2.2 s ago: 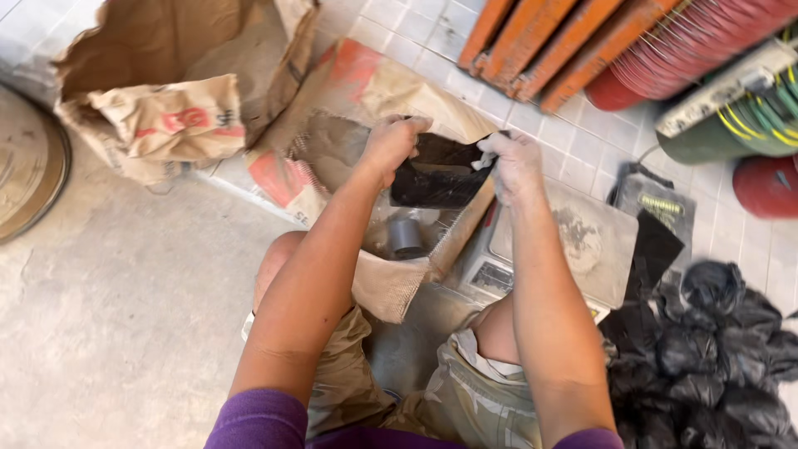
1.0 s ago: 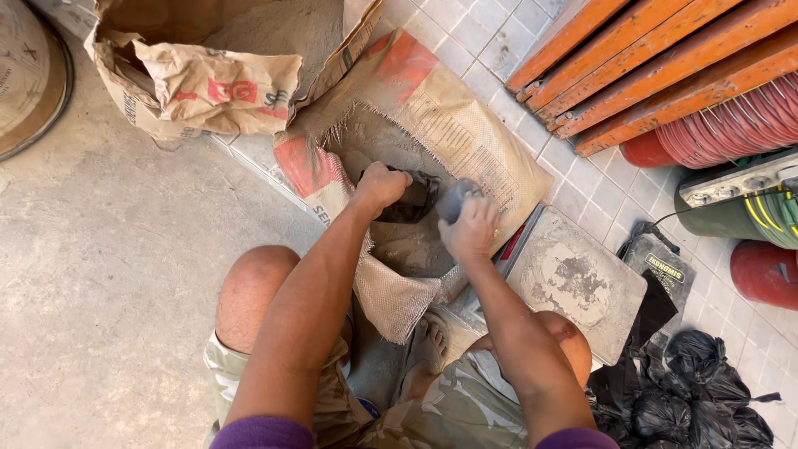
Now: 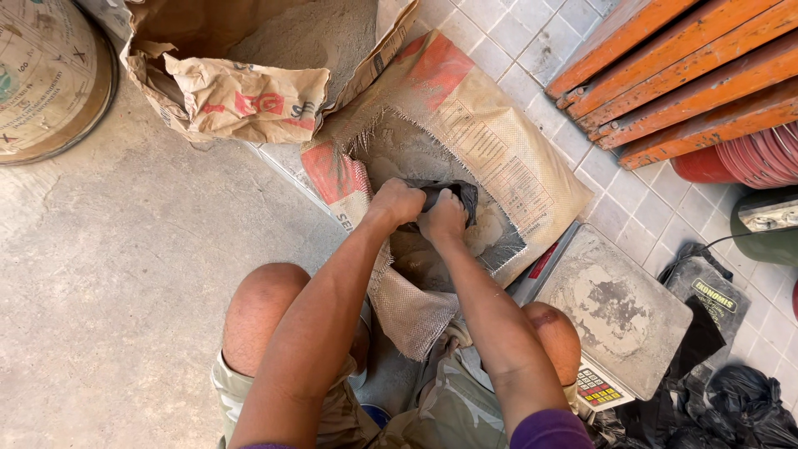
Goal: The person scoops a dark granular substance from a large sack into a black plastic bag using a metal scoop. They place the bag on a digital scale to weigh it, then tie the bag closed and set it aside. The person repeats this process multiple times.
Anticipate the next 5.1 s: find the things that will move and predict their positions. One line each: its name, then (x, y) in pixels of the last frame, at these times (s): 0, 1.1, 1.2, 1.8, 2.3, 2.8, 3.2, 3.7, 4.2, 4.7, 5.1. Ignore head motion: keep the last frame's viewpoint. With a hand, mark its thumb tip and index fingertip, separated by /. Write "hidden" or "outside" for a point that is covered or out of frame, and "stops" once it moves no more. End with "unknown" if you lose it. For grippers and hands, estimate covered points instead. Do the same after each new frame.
open black plastic bag: (449, 203) (452, 213) (452, 211) (452, 216) (448, 220) (464, 222) (621, 277) (684, 349) (709, 367) (686, 356) (689, 336)
gray cylindrical scoop: (430, 200) (440, 263) (456, 261) stops
left hand: (409, 195)/(415, 207) (426, 185)/(423, 193) (428, 186)/(422, 195) (464, 208)/(453, 207) (466, 191)/(457, 183) (472, 184)/(458, 171) (665, 237)/(637, 215) (719, 320)/(710, 314) (734, 353)/(710, 326) (715, 341)/(699, 322) (713, 299)/(694, 296)
right hand: (422, 210)/(440, 201) (453, 265)/(463, 252) (464, 229)/(480, 218) (447, 226)/(452, 227) (468, 216)/(467, 218) (501, 212)/(503, 213) (680, 279)/(682, 282) (736, 359)/(730, 360) (737, 383)/(788, 385) (711, 362)/(733, 359) (759, 340)/(760, 342)

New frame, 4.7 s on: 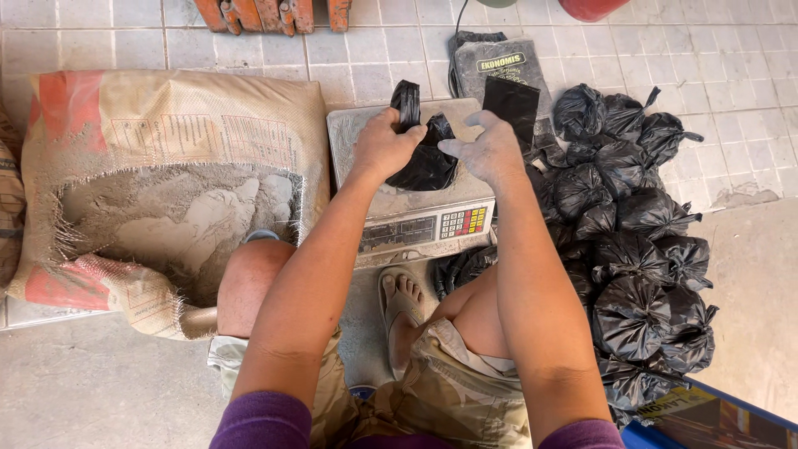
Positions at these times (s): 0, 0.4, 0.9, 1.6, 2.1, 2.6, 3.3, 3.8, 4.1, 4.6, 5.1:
open black plastic bag: (424, 157) (401, 144) (183, 216) (145, 272) (127, 262) (145, 278) (135, 277) (154, 266) (146, 269) (134, 263) (140, 233)
gray cylindrical scoop: (261, 237) (261, 237) (261, 237) (250, 260) (186, 209) (187, 230) (177, 224) (240, 250) (251, 264) (254, 257) (254, 257)
left hand: (423, 128)/(410, 122) (378, 101)/(370, 112) (119, 195)/(132, 195) (104, 261)/(94, 256) (110, 267)/(95, 247) (134, 262)/(119, 241) (122, 271)/(103, 251) (118, 257)/(103, 241) (106, 259)/(93, 247) (86, 248)/(100, 248) (53, 209)/(60, 198)
right hand: (443, 144)/(465, 123) (441, 98)/(444, 99) (199, 163)/(205, 166) (229, 299)/(227, 254) (162, 260)/(130, 206) (184, 254)/(136, 236) (168, 268)/(134, 223) (224, 293)/(199, 260) (245, 292)/(236, 255) (127, 210)/(142, 220) (161, 183)/(177, 184)

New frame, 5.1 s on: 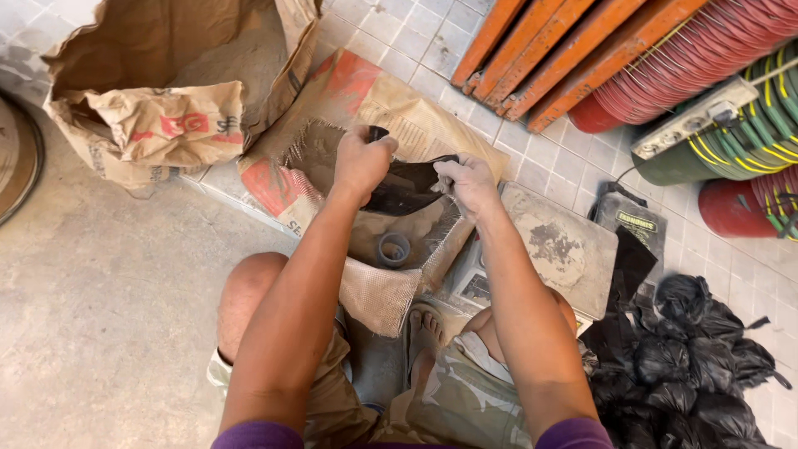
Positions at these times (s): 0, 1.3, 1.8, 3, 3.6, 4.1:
open black plastic bag: (404, 186) (620, 256) (621, 255) (605, 245) (419, 206) (375, 215)
left hand: (391, 143)/(386, 138) (636, 238)/(620, 234) (636, 245)/(619, 229) (620, 214)/(610, 220) (407, 164)/(393, 163) (366, 178)/(362, 186)
right hand: (435, 165)/(443, 171) (629, 256)/(652, 257) (623, 262)/(650, 254) (635, 237)/(635, 241) (452, 185)/(459, 183) (393, 260)/(391, 238)

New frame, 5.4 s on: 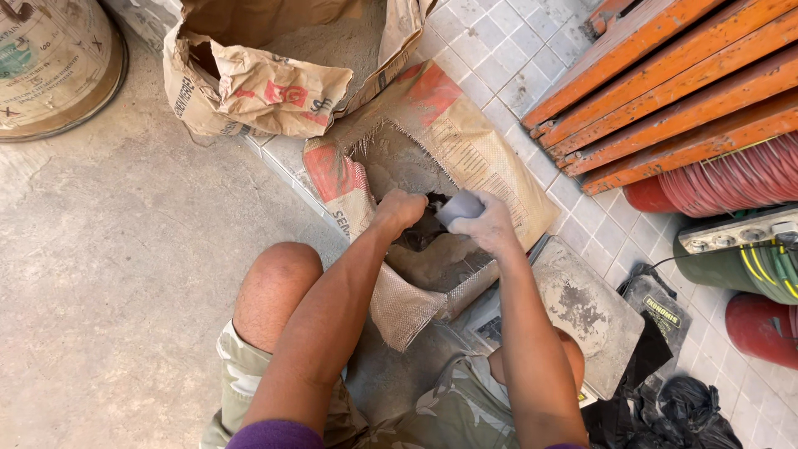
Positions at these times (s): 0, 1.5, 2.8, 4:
open black plastic bag: (424, 222) (425, 219) (427, 225) (664, 340)
gray cylindrical scoop: (459, 210) (470, 206) (445, 272) (445, 272)
left hand: (415, 197)/(416, 209) (407, 226)/(412, 202) (415, 209)/(411, 212) (700, 321)/(677, 318)
right hand: (451, 227)/(463, 199) (460, 225)/(475, 190) (436, 218)/(439, 225) (697, 338)/(695, 341)

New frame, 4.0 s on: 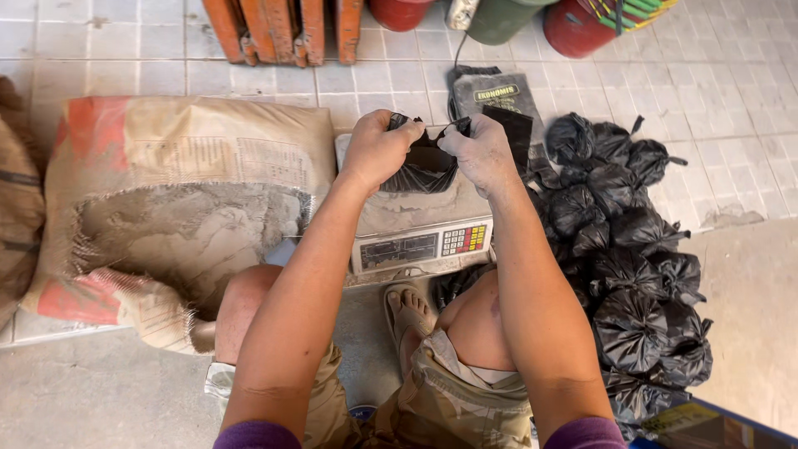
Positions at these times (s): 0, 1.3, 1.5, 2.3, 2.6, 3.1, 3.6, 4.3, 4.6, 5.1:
open black plastic bag: (421, 162) (446, 171) (446, 171) (326, 174) (219, 225) (162, 271) (186, 260) (191, 261) (207, 249) (204, 263)
gray cylindrical scoop: (282, 252) (282, 252) (282, 252) (282, 252) (282, 252) (277, 267) (291, 241) (239, 237) (240, 238) (229, 254)
left hand: (416, 125)/(410, 135) (441, 153)/(423, 144) (442, 153)/(424, 145) (292, 141)/(294, 144) (161, 220)/(165, 219) (126, 276)/(123, 275) (148, 262)/(148, 262) (159, 266)/(169, 268) (182, 272)/(192, 264) (175, 273)/(189, 268)
right hand: (441, 133)/(445, 136) (457, 161)/(491, 143) (459, 162)/(493, 143) (348, 116)/(353, 128) (240, 177)/(246, 188) (231, 299)/(258, 258) (279, 269)/(265, 229) (198, 269)/(214, 229) (213, 265)/(226, 231) (196, 285)/(214, 252)

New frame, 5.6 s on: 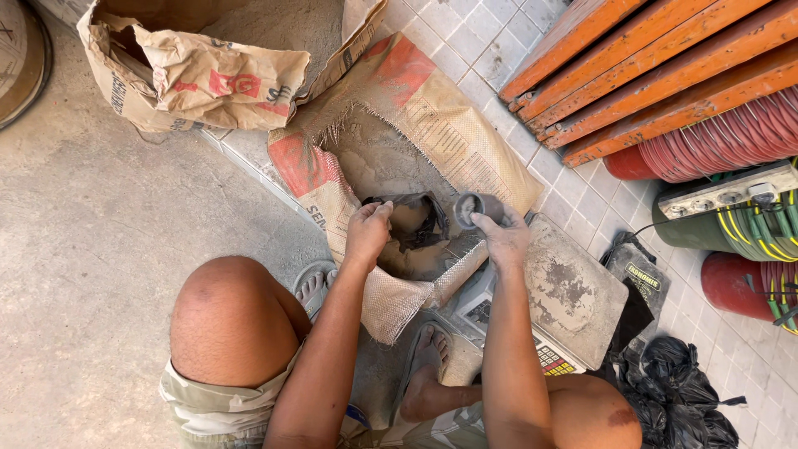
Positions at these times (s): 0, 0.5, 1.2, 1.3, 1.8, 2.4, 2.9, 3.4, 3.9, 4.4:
open black plastic bag: (415, 220) (411, 219) (415, 219) (414, 218) (428, 231) (474, 228) (632, 299) (637, 318) (637, 317) (630, 312)
gray cylindrical scoop: (476, 211) (493, 214) (443, 230) stops
left hand: (389, 205)/(394, 210) (391, 206)/(395, 211) (393, 209)/(397, 213) (394, 210)/(396, 214) (416, 197)/(406, 199) (484, 198)/(474, 192) (675, 274)/(643, 251) (661, 302)/(640, 285) (658, 301)/(637, 279) (669, 283)/(655, 289)
right hand: (468, 212)/(488, 202) (474, 220)/(511, 205) (453, 227)/(459, 228) (468, 220)/(469, 222) (459, 215)/(458, 213) (514, 218)/(509, 225) (681, 301)/(671, 303) (659, 325)/(672, 327) (662, 319)/(690, 323) (656, 308)/(651, 308)

